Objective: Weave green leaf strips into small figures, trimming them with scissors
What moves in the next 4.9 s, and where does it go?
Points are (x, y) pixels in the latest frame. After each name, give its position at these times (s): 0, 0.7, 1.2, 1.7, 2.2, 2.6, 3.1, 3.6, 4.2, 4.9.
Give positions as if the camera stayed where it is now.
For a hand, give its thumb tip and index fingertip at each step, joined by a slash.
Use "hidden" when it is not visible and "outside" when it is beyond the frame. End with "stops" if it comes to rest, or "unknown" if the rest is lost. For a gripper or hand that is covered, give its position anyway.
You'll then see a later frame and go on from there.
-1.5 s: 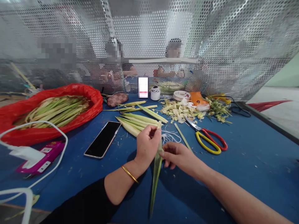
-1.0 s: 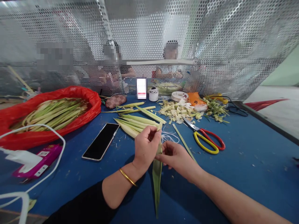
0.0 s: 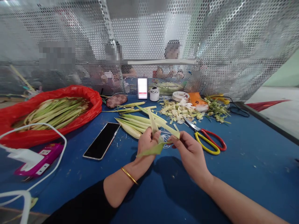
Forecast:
broad green leaf: (156, 142) (156, 137) (159, 143) (170, 160) (171, 160) (171, 160) (170, 158) (175, 161) (173, 163) (173, 163)
thin green leaf strip: (171, 130) (201, 126) (225, 123) (205, 172) stops
left hand: (160, 131)/(159, 134) (155, 128)/(154, 134) (157, 129)/(156, 135) (177, 143)/(172, 147) (174, 140)/(172, 145) (173, 140)/(170, 144) (171, 143)/(169, 146) (175, 141)/(171, 145) (177, 141)/(170, 146) (177, 144)/(171, 150)

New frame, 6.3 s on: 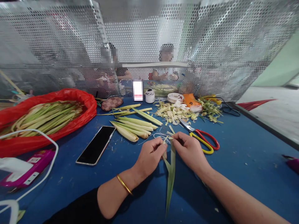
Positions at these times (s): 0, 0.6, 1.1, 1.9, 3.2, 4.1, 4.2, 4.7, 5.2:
broad green leaf: (171, 169) (160, 166) (162, 155) (164, 152) (163, 148) (158, 136) (155, 135) (156, 139) (163, 146)
left hand: (167, 144)/(165, 155) (160, 135)/(159, 143) (162, 140)/(159, 140) (165, 139)/(161, 144) (162, 136)/(160, 140) (147, 127)/(145, 131) (145, 127)/(144, 131) (159, 133)/(155, 138) (171, 146)/(172, 146)
right hand: (173, 140)/(174, 145) (159, 160)/(160, 161) (162, 143)/(164, 147) (164, 141)/(165, 146) (167, 139)/(168, 144) (193, 135)/(189, 136) (204, 134)/(201, 135) (185, 130)/(186, 134) (166, 143)/(172, 152)

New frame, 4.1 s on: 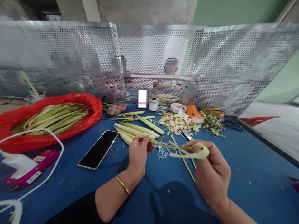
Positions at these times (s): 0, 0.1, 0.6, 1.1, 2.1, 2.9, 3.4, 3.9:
broad green leaf: (161, 144) (159, 143) (159, 147) (166, 155) (158, 152) (163, 146) (173, 158) (152, 143)
left hand: (150, 135)/(149, 139) (149, 134)/(147, 139) (162, 142)/(158, 146) (173, 156)/(174, 156) unknown
right hand: (196, 147)/(192, 148) (207, 147)/(204, 148) (188, 141)/(188, 145) (169, 153)/(174, 162) (166, 160)/(167, 146) (191, 140)/(190, 146) (177, 142)/(177, 140) (158, 153)/(157, 158)

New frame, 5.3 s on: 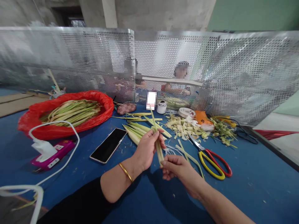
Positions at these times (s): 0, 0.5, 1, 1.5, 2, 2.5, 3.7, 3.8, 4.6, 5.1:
broad green leaf: (158, 143) (148, 147) (152, 148) (158, 160) (158, 157) (158, 151) (157, 159) (157, 158) (170, 159) (184, 153)
thin green leaf strip: (196, 162) (196, 162) (196, 162) (225, 130) (169, 166) (163, 157) (161, 172) (161, 171) hidden hidden
thin green leaf strip: (185, 156) (185, 156) (185, 156) (185, 156) (185, 156) (188, 162) (209, 174) (202, 160) (181, 174) hidden
left hand: (159, 132)/(163, 132) (148, 123)/(149, 123) (155, 129)/(158, 127) (164, 139)/(167, 139) (163, 137)/(168, 137) (164, 129)/(168, 132) (160, 134)/(164, 133) (161, 133)/(164, 133) (181, 139)/(184, 144) (190, 138)/(195, 143)
right hand: (159, 161)/(161, 169) (154, 174)/(157, 181) (199, 153)/(197, 154) (213, 137)/(211, 135) (173, 172)/(164, 167) (179, 157)/(174, 155) (191, 147)/(185, 142) (188, 150)/(182, 144) (175, 153)/(169, 151) (170, 162)/(173, 161)

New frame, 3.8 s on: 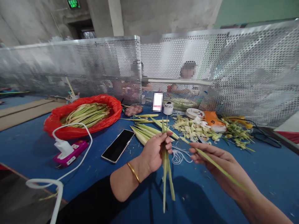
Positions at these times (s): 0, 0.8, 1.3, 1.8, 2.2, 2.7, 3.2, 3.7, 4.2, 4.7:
broad green leaf: (165, 159) (179, 160) (193, 154) (208, 158) (198, 163) (181, 146) (180, 145) (180, 144) (184, 143) (175, 137)
thin green leaf strip: (213, 162) (195, 177) hidden hidden hidden hidden hidden hidden hidden hidden
left hand: (168, 134)/(172, 133) (189, 140)/(193, 146) (199, 139)/(204, 145) (196, 149)/(198, 151) (207, 172)/(203, 183) (185, 150)/(190, 154) unknown
right hand: (197, 151)/(191, 146) (183, 154)/(177, 152) (179, 162)/(181, 162) (198, 146)/(195, 153) (189, 147)/(186, 156) (205, 163)/(200, 143) (191, 178)/(191, 146) (188, 173)/(202, 143) (187, 170)/(197, 146) (195, 157)/(196, 157)

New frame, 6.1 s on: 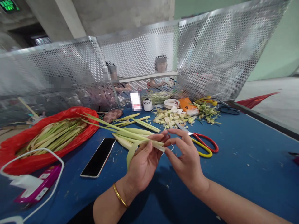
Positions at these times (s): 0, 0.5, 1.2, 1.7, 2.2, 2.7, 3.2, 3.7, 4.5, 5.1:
broad green leaf: (139, 139) (140, 140) (142, 139) (142, 138) (142, 138) (144, 137) (145, 137) (144, 138) (145, 137) (147, 137)
left hand: (154, 140)/(161, 137) (156, 142)/(163, 137) (155, 140)/(162, 139) (155, 139)/(160, 138) (156, 140)/(161, 138) (154, 138)/(160, 138) (155, 138)/(159, 139) (153, 137)/(156, 139) (155, 139)/(158, 143) (159, 141)/(159, 149)
right hand: (167, 146)/(166, 146) (166, 145)/(164, 147) (166, 146)/(165, 148) (166, 147)/(165, 148) (166, 145)/(165, 149) (163, 142)/(162, 145) (162, 144)/(160, 147) (162, 149)/(155, 145) (158, 152)/(157, 150) (159, 152)/(161, 146)

